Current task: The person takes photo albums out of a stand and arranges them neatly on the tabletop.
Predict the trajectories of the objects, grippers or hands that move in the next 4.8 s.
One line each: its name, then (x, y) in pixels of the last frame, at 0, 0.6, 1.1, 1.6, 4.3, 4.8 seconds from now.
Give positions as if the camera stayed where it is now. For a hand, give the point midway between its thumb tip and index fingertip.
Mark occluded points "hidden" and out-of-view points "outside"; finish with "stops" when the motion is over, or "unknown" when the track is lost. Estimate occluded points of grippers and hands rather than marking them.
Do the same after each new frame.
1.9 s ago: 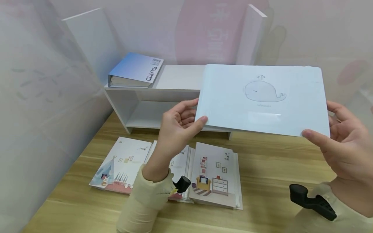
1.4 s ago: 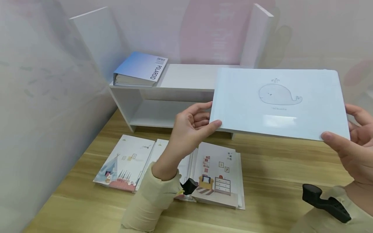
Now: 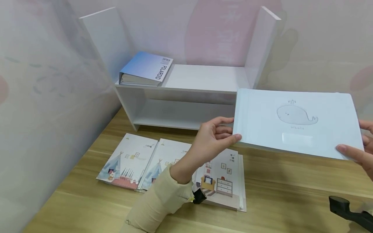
light blue whale album: (297, 122) (298, 135) (297, 145) (297, 156) (289, 180) (289, 181)
left hand: (233, 129) (237, 142) (239, 152) (242, 162) (242, 186) (242, 184)
right hand: (334, 133) (333, 146) (332, 155) (330, 164) unknown

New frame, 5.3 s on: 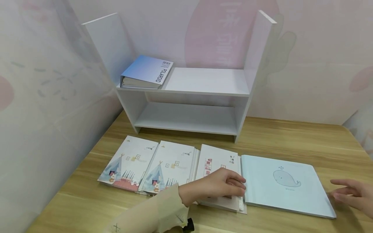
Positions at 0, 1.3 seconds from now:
left hand: (239, 186) (188, 153)
right hand: (326, 186) (282, 149)

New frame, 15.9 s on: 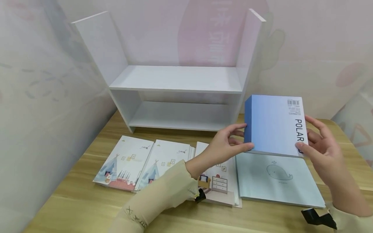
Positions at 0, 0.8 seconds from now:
left hand: (244, 135) (250, 129)

